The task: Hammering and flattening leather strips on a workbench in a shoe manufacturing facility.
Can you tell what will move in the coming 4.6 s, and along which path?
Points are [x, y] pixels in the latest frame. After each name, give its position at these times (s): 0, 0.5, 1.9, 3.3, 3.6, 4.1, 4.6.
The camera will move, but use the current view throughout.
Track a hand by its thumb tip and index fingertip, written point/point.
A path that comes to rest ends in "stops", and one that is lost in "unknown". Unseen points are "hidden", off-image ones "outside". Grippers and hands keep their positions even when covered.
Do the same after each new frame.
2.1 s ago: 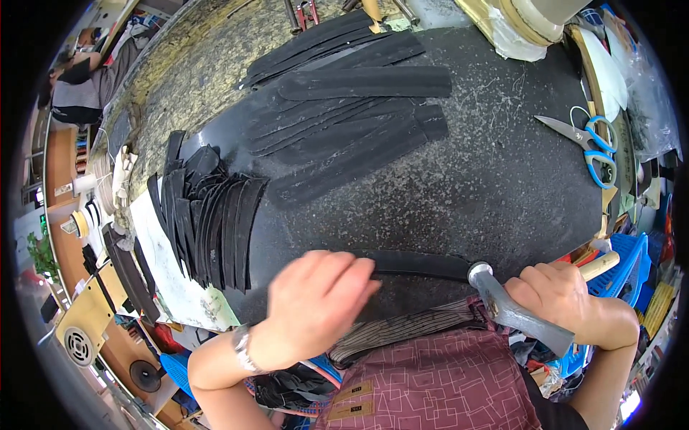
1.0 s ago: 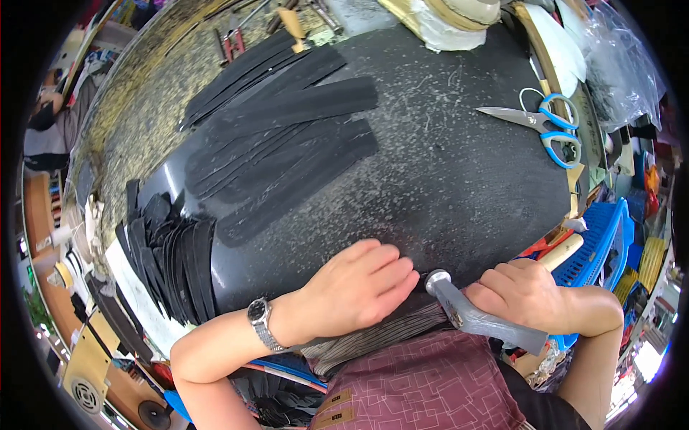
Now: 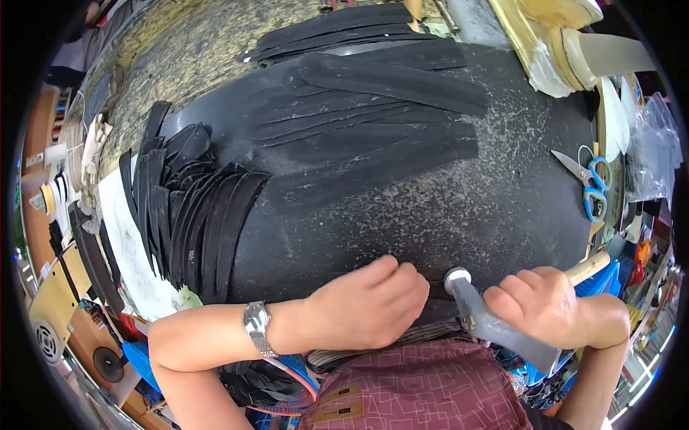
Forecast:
steel hammer with wooden handle: [489, 320] [471, 319] [392, 331] [554, 211] [519, 327] [521, 310] [511, 305]
black leather strip: [436, 290] [404, 294] [341, 317] [252, 230] stops
black leather strip: [366, 175] [366, 175] [366, 175] [356, 208] [375, 291] [398, 277] [442, 291]
left hand: [401, 315]/[414, 287] [375, 318]/[383, 289] [328, 328]/[325, 302] [473, 247]/[473, 223] [444, 294]/[477, 262] [434, 294]/[459, 273] [422, 309]/[443, 280]
right hand: [500, 318]/[497, 302] [483, 318]/[472, 299] [407, 323]/[387, 306] [533, 222]/[542, 211] [515, 324]/[517, 307] [522, 320]/[525, 293] [511, 311]/[513, 289]

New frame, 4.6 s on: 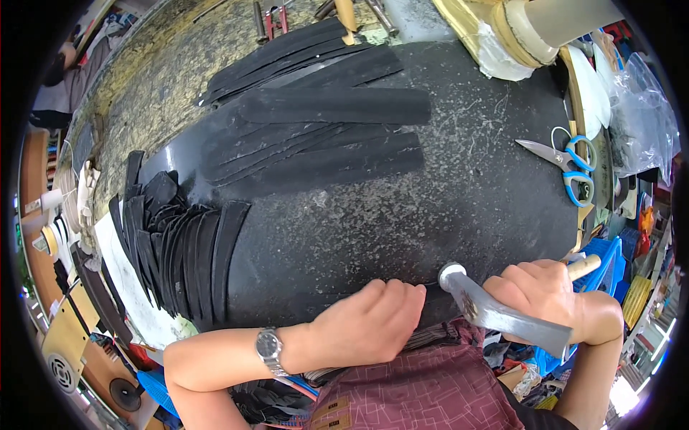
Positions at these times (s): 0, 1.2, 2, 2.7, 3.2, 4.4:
steel hammer with wooden handle: [490, 310] [391, 350] [351, 344] [360, 354] [334, 336] [438, 303]
black leather strip: [420, 299] [347, 317] [334, 332] [336, 327] [336, 333] [344, 332]
left hand: [397, 319]/[415, 290] [316, 346]/[318, 317] [307, 351]/[303, 330] [299, 336]/[297, 318] [311, 346]/[309, 331] [358, 341]/[342, 332]
right hand: [492, 315]/[489, 293] [408, 340]/[391, 324] [363, 343]/[338, 321] [377, 352]/[350, 329] [341, 329]/[321, 313] [417, 311]/[429, 301]

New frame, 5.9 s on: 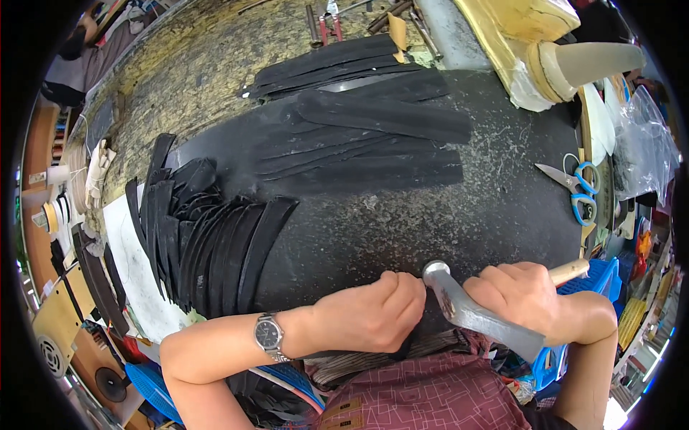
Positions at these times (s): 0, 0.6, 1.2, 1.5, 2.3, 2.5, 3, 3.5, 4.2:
steel hammer with wooden handle: [469, 312] [468, 310] [467, 313] [465, 308] [497, 305] [525, 308] [503, 317] [493, 324] [460, 334]
black leather strip: [409, 339] [405, 318] [422, 315] [407, 320] [426, 314] [452, 314] [407, 297] [445, 310] [411, 318]
left hand: [396, 309]/[411, 284] [387, 310]/[404, 288] [403, 318]/[408, 297] [396, 319]/[402, 293] [422, 294]/[420, 288] [446, 295]/[450, 287] [431, 309]/[447, 286] [416, 325]/[426, 297] [387, 337]/[394, 305]
right hand: [482, 313]/[472, 289] [475, 311]/[464, 290] [475, 313]/[462, 290] [471, 307]/[460, 285] [498, 313]/[491, 299] [517, 314]/[515, 294] [507, 308]/[506, 292] [498, 310]/[496, 294] [474, 320]/[464, 303]

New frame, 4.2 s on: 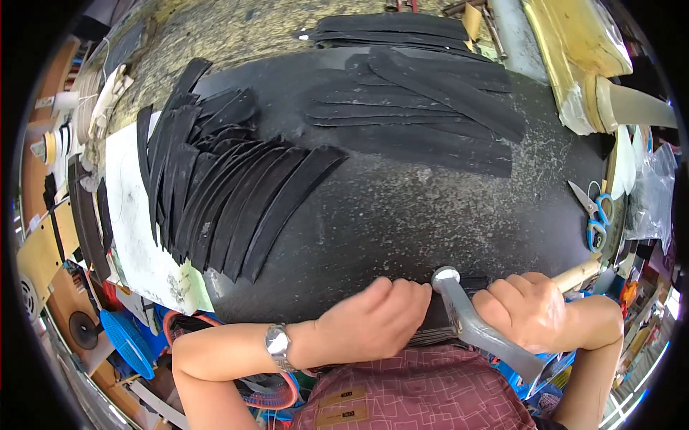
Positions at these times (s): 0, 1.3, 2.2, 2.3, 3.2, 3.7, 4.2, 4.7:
steel hammer with wooden handle: [476, 329] [422, 331] [553, 217] [559, 192] [507, 334] [517, 322] [490, 342] [466, 344]
black leather strip: [436, 304] [364, 319] [282, 209] stops
black leather strip: [428, 149] [428, 149] [428, 149] [428, 149] [434, 288] [399, 297] [435, 308] [426, 310]
left hand: [400, 322]/[414, 289] [346, 331]/[352, 310] [292, 256]/[286, 261] [396, 202]/[401, 192] [449, 306]/[475, 286] [448, 314]/[467, 289] [419, 325]/[434, 299] [391, 333]/[400, 309]
right hand: [490, 318]/[486, 298] [435, 330]/[419, 312] [513, 240]/[522, 228] [532, 205]/[541, 197] [510, 334]/[513, 317] [520, 322]/[524, 301] [500, 330]/[503, 313] [482, 334]/[480, 318]

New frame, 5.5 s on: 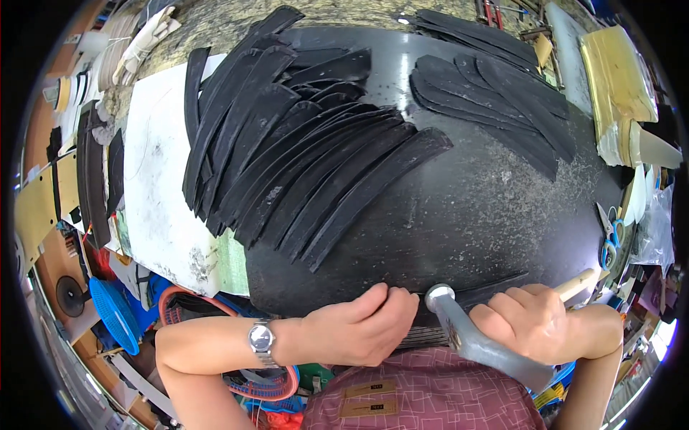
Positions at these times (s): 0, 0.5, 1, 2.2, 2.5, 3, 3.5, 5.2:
steel hammer with wooden handle: [474, 341] [448, 343] [489, 276] [516, 302] [522, 294] [524, 295] [513, 301] [538, 320]
black leather strip: [425, 306] [438, 303] [428, 301] [468, 328] [467, 324] [465, 329] [463, 331] [449, 292]
left hand: [389, 325]/[401, 300] [386, 327]/[393, 304] [400, 312]/[407, 290] [449, 292]/[467, 268] [449, 294]/[470, 269] [448, 300]/[460, 275] [448, 297]/[458, 276] [480, 307]/[496, 285]
right hand: [482, 333]/[483, 316] [463, 330]/[464, 317] [487, 292]/[482, 266] [523, 304]/[527, 278] [526, 302]/[525, 273] [522, 299]/[520, 274] [515, 303]/[510, 279] [534, 323]/[535, 303]

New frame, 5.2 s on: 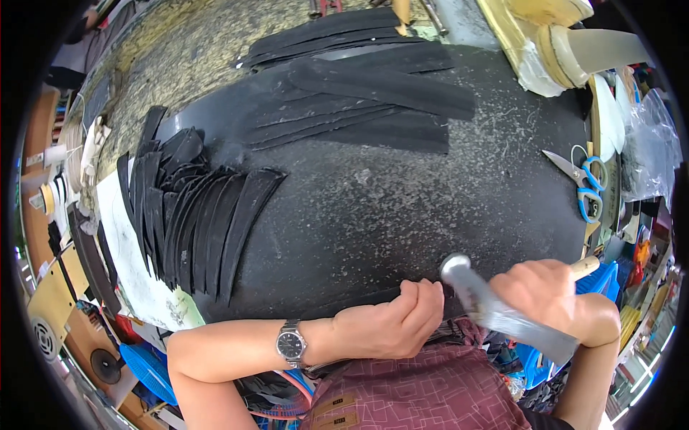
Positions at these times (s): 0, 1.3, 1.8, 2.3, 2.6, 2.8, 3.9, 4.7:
steel hammer with wooden handle: [494, 313] [448, 333] [417, 337] [406, 333] [405, 339] [390, 354] [384, 325] [556, 196]
black leather strip: [371, 301] [394, 311] [356, 316] [351, 324] [341, 321] [366, 310] [338, 318] [266, 183]
left hand: [416, 309]/[427, 284] [369, 331]/[370, 304] [346, 344]/[343, 315] [338, 338]/[339, 320] [328, 345]/[327, 326] [338, 342]/[333, 324] [338, 324]/[324, 342] [452, 129]/[442, 106]
right hand: [493, 315]/[484, 294] [455, 313]/[448, 291] [419, 318]/[410, 295] [404, 316]/[397, 293] [409, 310]/[406, 287] [394, 313]/[393, 290] [386, 270]/[394, 249] [529, 212]/[534, 202]

